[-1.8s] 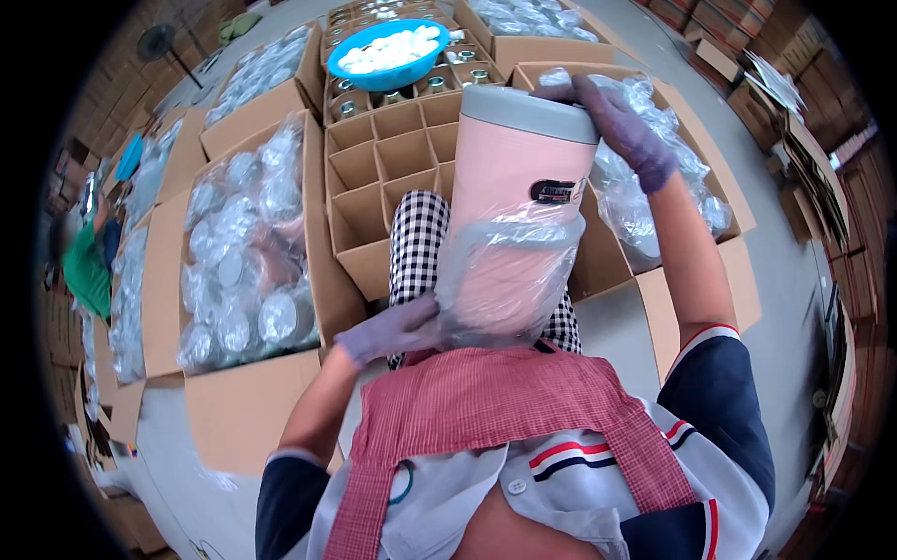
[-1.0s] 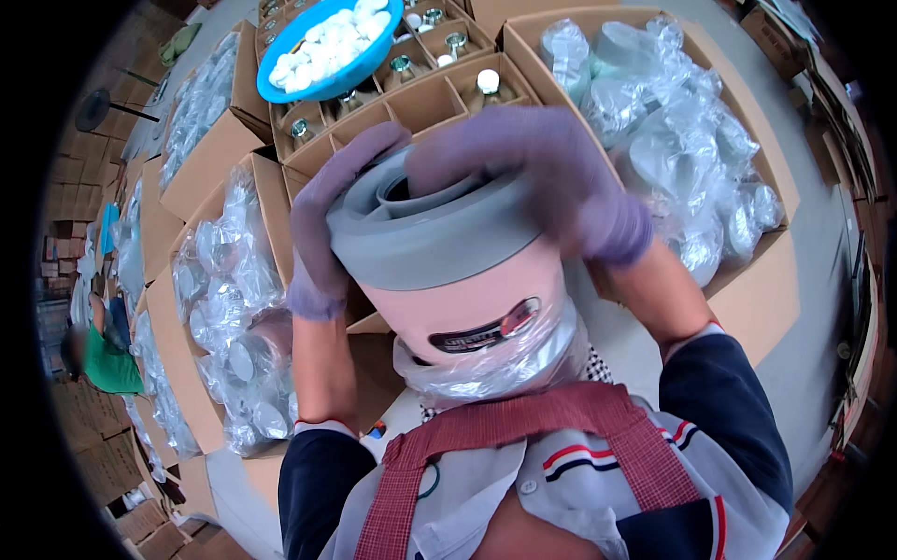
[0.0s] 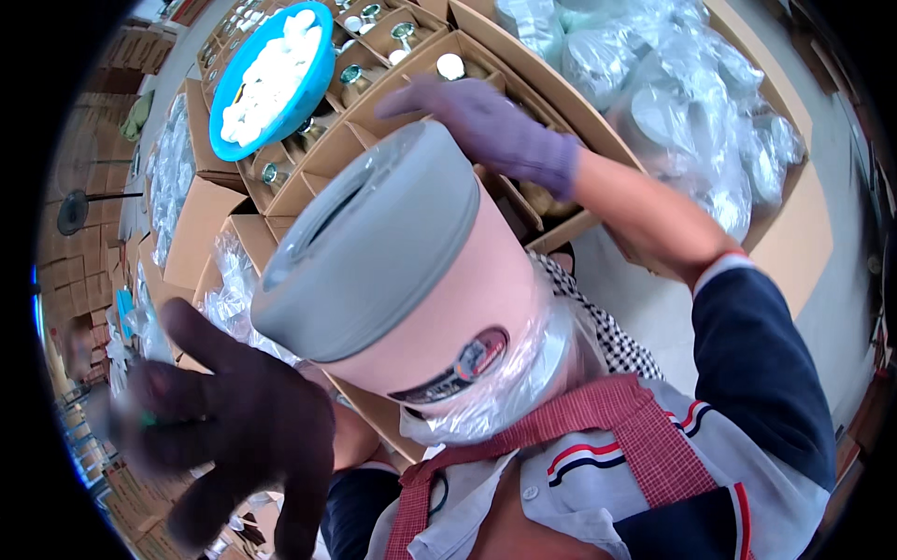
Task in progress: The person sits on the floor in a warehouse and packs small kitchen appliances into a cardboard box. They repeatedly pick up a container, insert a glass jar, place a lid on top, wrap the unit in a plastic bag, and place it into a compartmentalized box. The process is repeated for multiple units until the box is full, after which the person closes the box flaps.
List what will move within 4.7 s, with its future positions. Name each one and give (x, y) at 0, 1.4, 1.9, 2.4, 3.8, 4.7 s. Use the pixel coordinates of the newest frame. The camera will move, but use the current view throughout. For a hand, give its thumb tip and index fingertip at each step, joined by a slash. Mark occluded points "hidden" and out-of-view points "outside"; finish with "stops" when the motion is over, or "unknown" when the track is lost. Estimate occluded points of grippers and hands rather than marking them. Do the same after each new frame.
pink thermos shell: (455, 333) (488, 351) (488, 351) (488, 351) (474, 353) (471, 352)
grey thermos screw base: (367, 238) hidden (367, 206) (327, 253) (358, 315) (382, 341)
silver glass liner: hidden (365, 244) (434, 276) (434, 276) hidden hidden
left hand: (235, 456)/(143, 297) (263, 399)/(199, 235) (365, 211)/(342, 196) (264, 392)/(197, 284) (269, 387)/(287, 322) (293, 354)/(347, 326)
right hand: (403, 113)/(385, 111) (473, 99)/(385, 144) (388, 106)/(353, 130) (421, 131)/(406, 118) (395, 116)/(332, 214) (432, 228)/(426, 285)

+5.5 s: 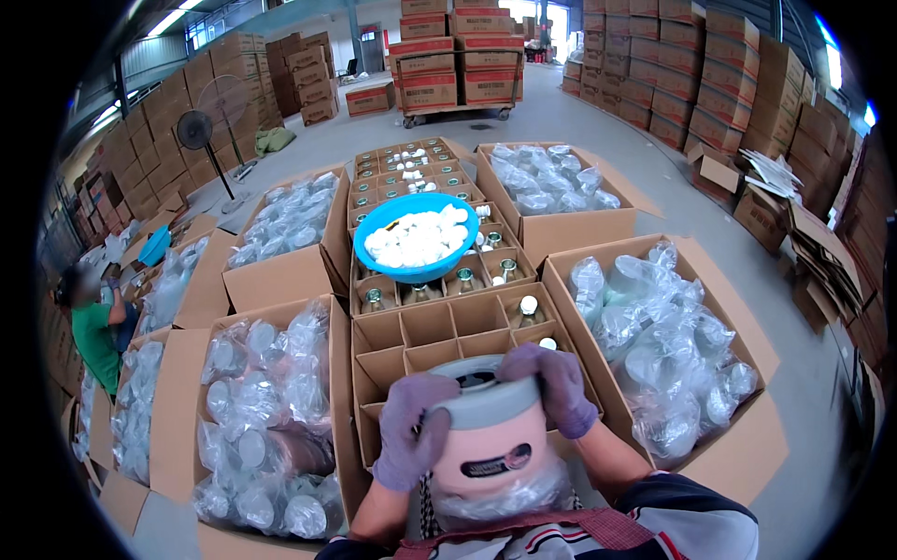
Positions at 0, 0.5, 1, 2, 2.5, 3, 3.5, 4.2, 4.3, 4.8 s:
pink thermos shell: (491, 459) (480, 454) (471, 466) (398, 500) (302, 462) (300, 463) (280, 450) (307, 450) stops
grey thermos screw base: (479, 391) (464, 375) (453, 384) (329, 540) (261, 453) (301, 468) (277, 462) (308, 476) stops
clear plastic bag: (502, 504) (502, 504) (502, 504) (398, 504) (291, 458) (301, 466) (280, 464) (310, 466) stops
pink thermos shell: hidden hidden hidden (303, 403) (303, 403) (303, 403) (326, 418) (314, 424) (311, 402) (303, 381)
grey thermos screw base: hidden hidden hidden (301, 390) (301, 390) (301, 390) (319, 413) hidden hidden hidden
clear plastic bag: hidden hidden hidden (300, 393) (300, 393) (300, 393) (322, 411) (312, 423) (309, 402) (300, 373)
left hand: (438, 409)/(447, 392) (401, 356)/(423, 346) (411, 372)/(429, 349) (371, 511)/(363, 485) (294, 492)/(294, 489) (262, 399)/(265, 391) (310, 376)/(313, 365) (312, 379)/(314, 374) (299, 372)/(301, 367) (289, 325)/(293, 322)
right hand: (535, 362)/(503, 374) (550, 314)/(492, 322) (495, 334)/(477, 342) (493, 401)/(485, 373) (372, 407)/(372, 406) (327, 490)/(301, 457) (327, 492)/(297, 463) (469, 459)/(461, 425) (510, 456)/(507, 422) (516, 475)/(516, 448)

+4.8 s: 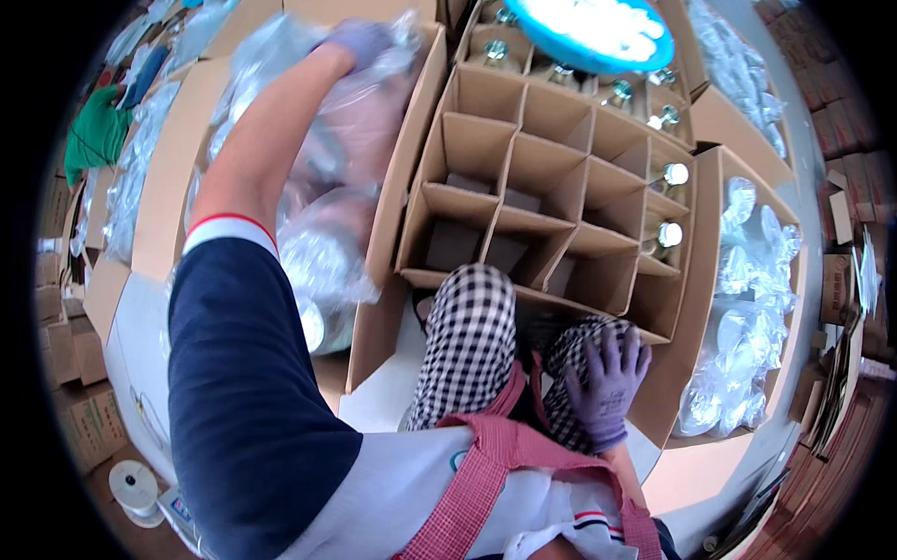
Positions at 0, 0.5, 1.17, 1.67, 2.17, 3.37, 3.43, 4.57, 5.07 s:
pink thermos shell: (362, 123) (321, 121) (612, 416) (622, 424) (637, 360) (667, 367) (667, 367) (667, 367) (648, 393)
grey thermos screw base: hidden (148, 112) (718, 367) (658, 320) (661, 268) (557, 166) (548, 169) (542, 170) (680, 294)
silver glass liner: (662, 238) (662, 238) hidden hidden hidden (730, 241) (780, 235) (607, 293) hidden
clear plastic bag: (362, 112) (302, 128) (554, 393) (606, 449) stops
left hand: (373, 47)/(379, 45) (167, 86)/(192, 35) (478, 410)/(493, 391) (703, 283)/(706, 248) (687, 334)/(723, 284) (598, 206)/(602, 189) (636, 192)/(642, 202) (533, 162)/(516, 146) (681, 343)/(730, 274)
right hand: (573, 369)/(593, 340) (595, 376)/(626, 339) (769, 394)/(746, 348) (752, 324)/(688, 319) (712, 271)/(718, 240) (731, 203)/(744, 183) (772, 212)/(793, 192) (621, 171)/(583, 166) (785, 275)/(736, 253)

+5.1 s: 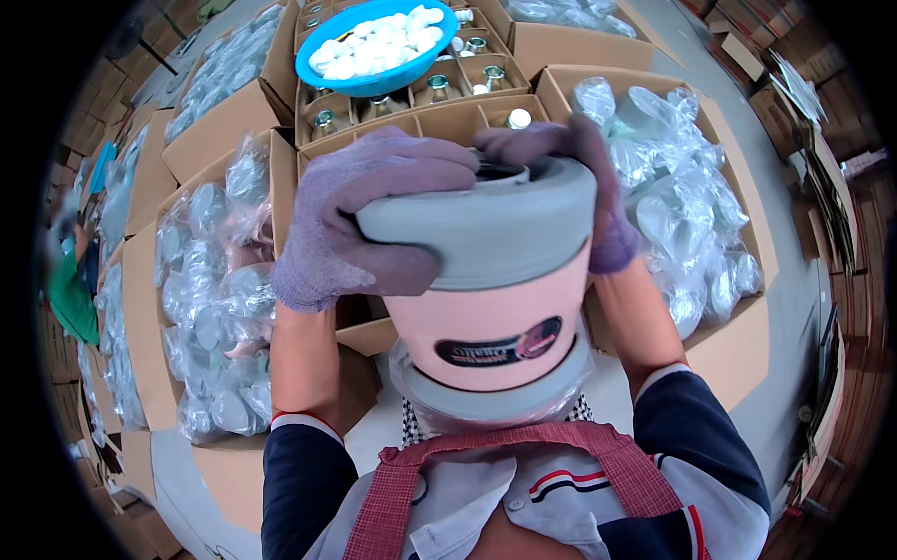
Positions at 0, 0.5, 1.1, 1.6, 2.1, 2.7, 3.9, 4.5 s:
pink thermos shell: (491, 329) (490, 350) (487, 336) (502, 342) (485, 345) (519, 411) (255, 262) (238, 263)
grey thermos screw base: (479, 224) (483, 255) (480, 231) (507, 248) (466, 242) (531, 273) (228, 248) (198, 237)
clear plastic bag: (491, 399) (491, 399) (491, 399) (491, 399) (491, 399) (491, 438) (233, 260) (224, 267)
left hand: (427, 271)/(452, 180) (435, 269)/(443, 236) (365, 243)/(409, 196) (440, 250)/(467, 235) (387, 181)/(434, 169) (415, 409)/(424, 363) (218, 307)/(212, 301) (222, 279)/(222, 278)
right hand: (577, 125)/(517, 150) (570, 215)/(524, 204) (572, 124)/(486, 163) (567, 231)/(546, 224) (590, 289)/(497, 210) (633, 305)/(584, 219) (330, 222)/(326, 214) (194, 257)/(171, 225)

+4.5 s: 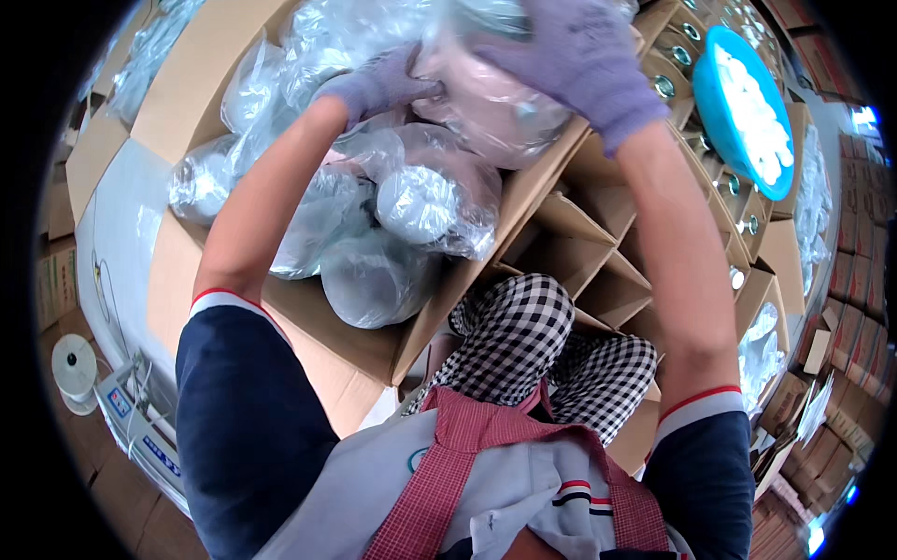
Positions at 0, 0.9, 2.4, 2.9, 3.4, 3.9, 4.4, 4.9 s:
pink thermos shell: (491, 98) (470, 111) hidden hidden hidden hidden hidden hidden
grey thermos screw base: (491, 14) (489, 100) hidden hidden hidden hidden hidden hidden
clear plastic bag: (491, 91) (470, 107) hidden hidden hidden hidden hidden hidden
pink thermos shell: hidden hidden (790, 321) (629, 505) (653, 510) (668, 445) (668, 425) (595, 349)
grey thermos screw base: hidden hidden (585, 23) (729, 458) (715, 436) (734, 432) (752, 413) (667, 244)
silver glass liner: (727, 280) (727, 280) (727, 280) (727, 280) (727, 280) (727, 280) (727, 280) (700, 250)
clear plastic bag: hidden hidden (674, 115) (586, 436) stops
left hand: (433, 76)/(424, 69) (381, 196)/(390, 156) (587, 268)/(618, 187) (497, 466)/(546, 429) (756, 402)/(750, 391) (756, 440)/(765, 410) (788, 375)/(784, 358) (675, 206)/(672, 200)
right hand: (487, 37)/outside (497, 163)/(510, 90) (789, 295)/(783, 235) (772, 481)/(768, 443) (729, 455)/(744, 435) (752, 419)/(755, 389) (780, 419)/(772, 384) (698, 250)/(712, 242)

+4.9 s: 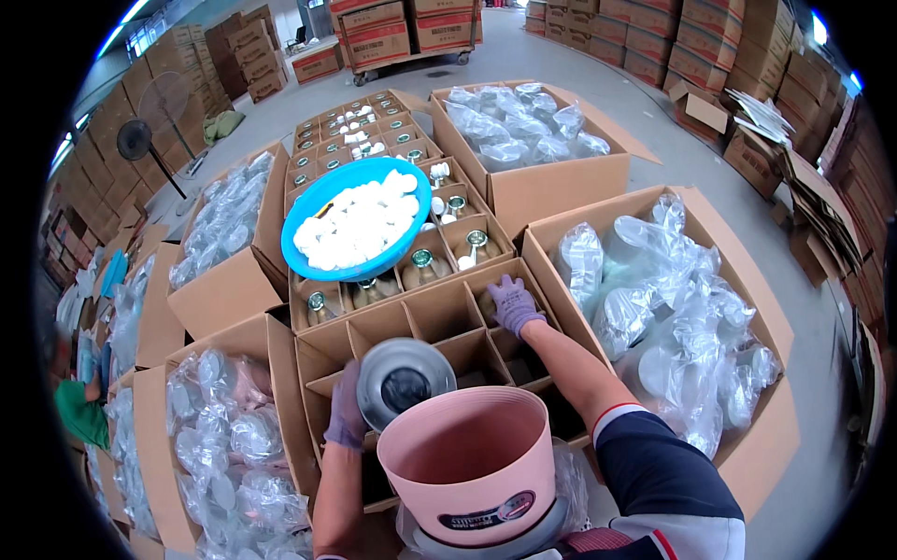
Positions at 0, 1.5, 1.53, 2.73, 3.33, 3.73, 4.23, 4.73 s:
pink thermos shell: (474, 483) (474, 483) (474, 483) (483, 530) (487, 526) (495, 517) (480, 516) (484, 542)
grey thermos screw base: (405, 384) (388, 398) (390, 393) (469, 502) (462, 493) (478, 476) (460, 474) (438, 498)
silver glass liner: (502, 301) (465, 435) (465, 435) hidden hidden hidden hidden hidden
left hand: (365, 370)/(369, 363) (364, 392)/(362, 366) (368, 392)/(359, 365) (457, 532)/(451, 500) (429, 504)/(424, 480) (402, 482)/(411, 440) (391, 479)/(408, 438) (395, 542)/(383, 444)
right hand: (492, 309)/(491, 289) (433, 347)/(409, 350) (428, 347)/(406, 349) (536, 450)/(497, 464) (530, 479)/(485, 472) (541, 400)/(486, 396) (546, 431)/(472, 437) (514, 491)/(482, 473)

